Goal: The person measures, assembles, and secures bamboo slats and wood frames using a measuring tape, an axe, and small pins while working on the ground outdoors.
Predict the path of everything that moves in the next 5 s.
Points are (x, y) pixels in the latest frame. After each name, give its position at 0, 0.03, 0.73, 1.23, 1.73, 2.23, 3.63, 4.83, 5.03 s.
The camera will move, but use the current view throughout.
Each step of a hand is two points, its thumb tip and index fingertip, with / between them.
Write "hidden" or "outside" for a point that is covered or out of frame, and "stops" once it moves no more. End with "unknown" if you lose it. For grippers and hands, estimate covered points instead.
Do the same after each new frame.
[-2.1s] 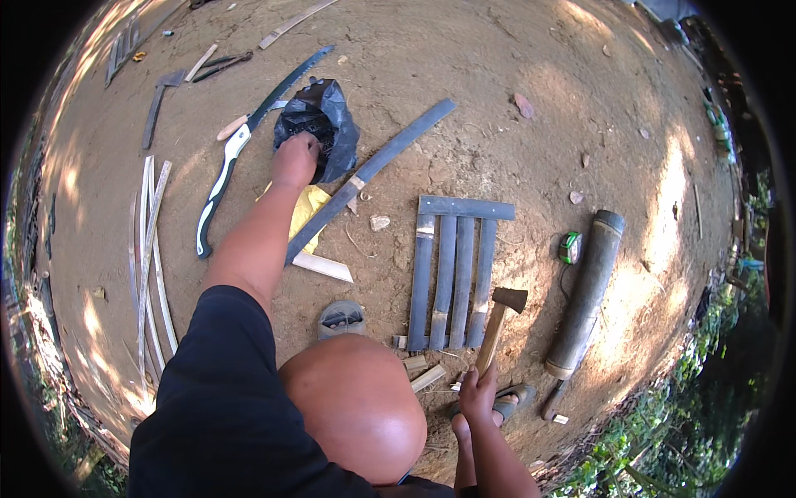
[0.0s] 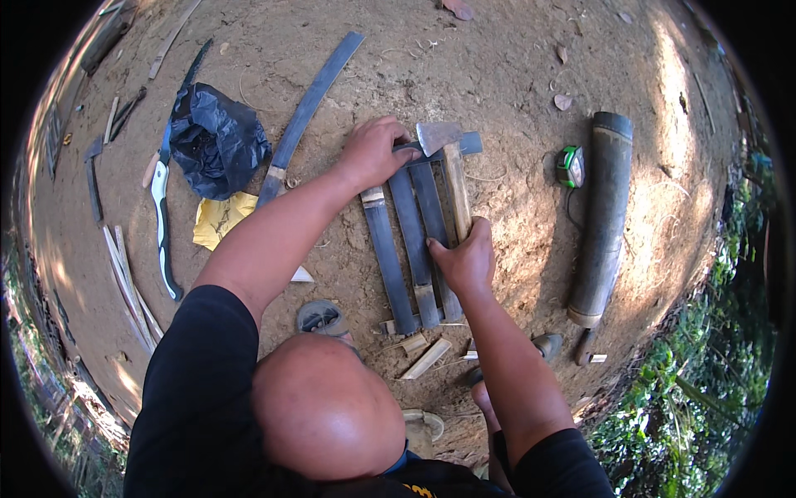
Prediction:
wooden-handled hatchet: (454, 181) (454, 181) (452, 181) (454, 181) (455, 182) (467, 177) stops
small metal nail: hidden hidden hidden hidden hidden hidden (413, 202) (419, 143) (424, 145)
left hand: (414, 155)/(403, 145) (415, 155)/(404, 144) (414, 169)/(404, 144) (415, 168)/(406, 144) (415, 167)/(407, 141) (415, 155)/(407, 141) (411, 204)/(414, 196) (419, 148)/(415, 143) (423, 150)/(418, 145)

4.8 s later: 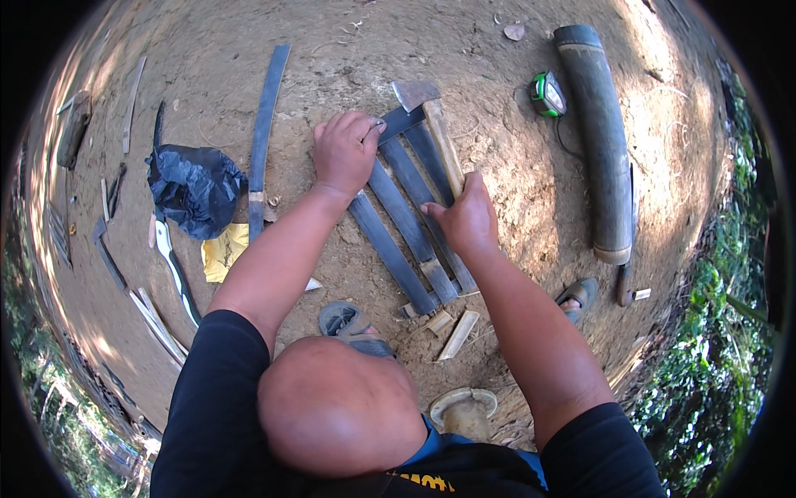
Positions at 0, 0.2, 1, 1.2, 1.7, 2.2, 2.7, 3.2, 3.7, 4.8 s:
wooden-handled hatchet: (439, 134) (441, 134) (427, 161) (440, 158) (431, 154) (431, 157) (436, 50) (430, 56) (435, 148) (492, 130)
left hand: (380, 128)/(376, 124) (384, 128)/(378, 125) (387, 128)/(382, 127) (387, 129)/(382, 127) (385, 129)/(382, 127) (388, 129)/(382, 128) (383, 131)/(380, 127) (377, 133)/(336, 88) stops
right hand: (428, 207)/(464, 192) (429, 208)/(466, 192) (447, 215)/(456, 183) (449, 217)/(458, 182) (451, 214)/(457, 177) (452, 213)/(457, 178) (419, 110)/(457, 73) (413, 115)/(455, 79) (451, 201)/(457, 169) (459, 209)/(470, 167)

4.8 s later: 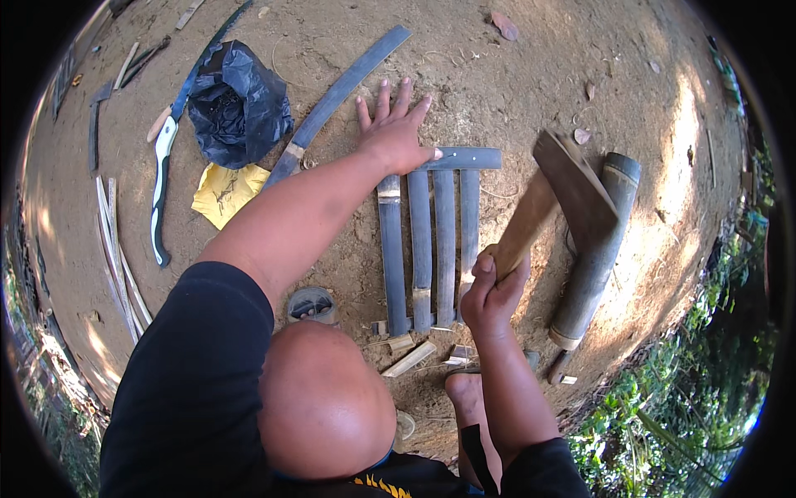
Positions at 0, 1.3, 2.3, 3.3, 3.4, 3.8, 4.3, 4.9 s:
wooden-handled hatchet: (537, 209) (467, 198) (514, 189) (504, 279) (519, 267) (528, 257) stops
right hand: (476, 256)/(501, 227) (464, 252)/(479, 221) (474, 247)/(491, 222) (493, 316)/(509, 296) (506, 307)/(526, 287) (487, 287)/(507, 263) (474, 246)/(474, 253) outside/(594, 487)

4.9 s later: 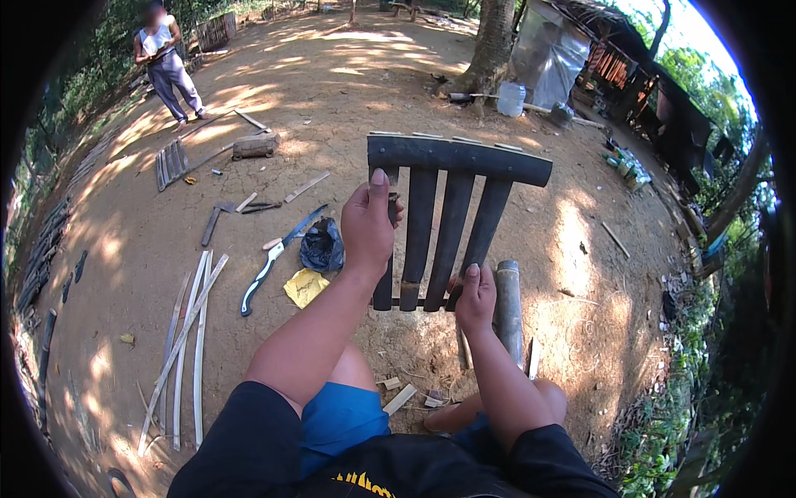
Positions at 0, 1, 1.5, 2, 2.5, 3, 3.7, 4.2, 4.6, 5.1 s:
bamboo slat frame: (442, 219) (340, 213) (343, 243) (354, 268) (360, 282) (358, 283) (351, 271) (305, 310) (280, 278) (193, 314)
left hand: (377, 171)/(393, 198) (250, 230)/(276, 228) (256, 281)/(287, 273) (200, 246)/(219, 229) (254, 258)/(226, 231) (255, 268)/(232, 246) (216, 249)/(217, 237) (243, 302)/(264, 261) (210, 293)/(216, 251) (173, 330)/(172, 319)
right hand: (472, 262)/(462, 276) (498, 262)/(494, 256) (443, 270)/(428, 272) (476, 268)/(462, 275) (486, 270)/(469, 278) (482, 269)/(467, 273) (461, 299)/(464, 284) (398, 359)/(398, 341) (459, 302)/(491, 262) (480, 368)/(487, 342)

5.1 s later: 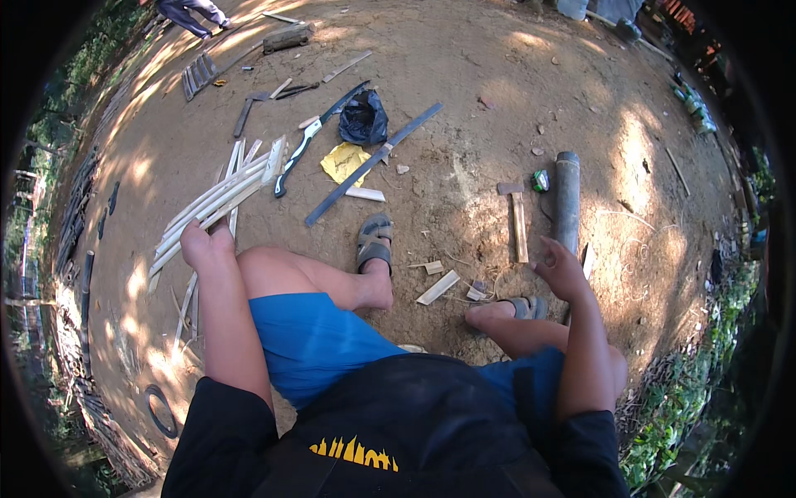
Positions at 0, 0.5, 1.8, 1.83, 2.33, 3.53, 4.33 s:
bamboo slat frame: (221, 199) (290, 179) (537, 169) (535, 164) (515, 137) (518, 153) (515, 156)
short flat brown bamboo strip: (347, 66) (347, 66) (347, 66) (347, 66) (347, 66) (349, 68) (387, 94)
left hand: (195, 216)/(197, 206) (288, 175)/(285, 164) (366, 190)/(370, 174) (353, 177)/(353, 162) (335, 108)/(327, 107) (345, 93)/(341, 94) (359, 149)/(363, 149)
right hand: (534, 266)/(545, 239) (506, 244)/(504, 234) (582, 176)/(578, 163) (574, 163)/(570, 151) (555, 137)/(553, 124) (548, 161)/(562, 145) (561, 153)/(563, 146)

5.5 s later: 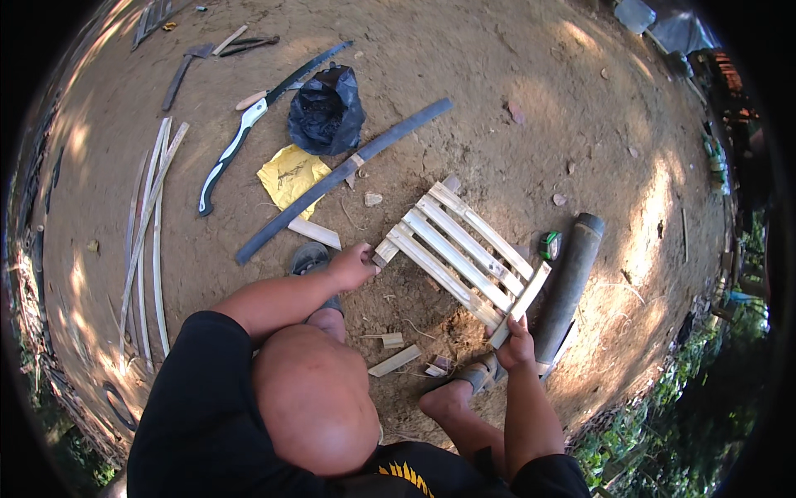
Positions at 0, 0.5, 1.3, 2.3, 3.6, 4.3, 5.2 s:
bamboo slat frame: (463, 259) (451, 258) (441, 260) (476, 290) (419, 257) stops
short flat brown bamboo strip: (414, 222) (420, 222) (415, 224) (420, 212) (424, 201) stops
left hand: (378, 270)/(369, 250) (379, 267)/(359, 250) (382, 270)/(369, 253) (383, 261)/(383, 233) (388, 252)/(410, 217) (436, 265)/(430, 217) (449, 259)/(453, 228)
right hand: (511, 316)/(513, 304) (480, 320)/(485, 314) (478, 257)/(480, 228) (500, 310)/(508, 296) (442, 284)/(469, 256) (436, 284)/(468, 254) (495, 302)/(522, 286)

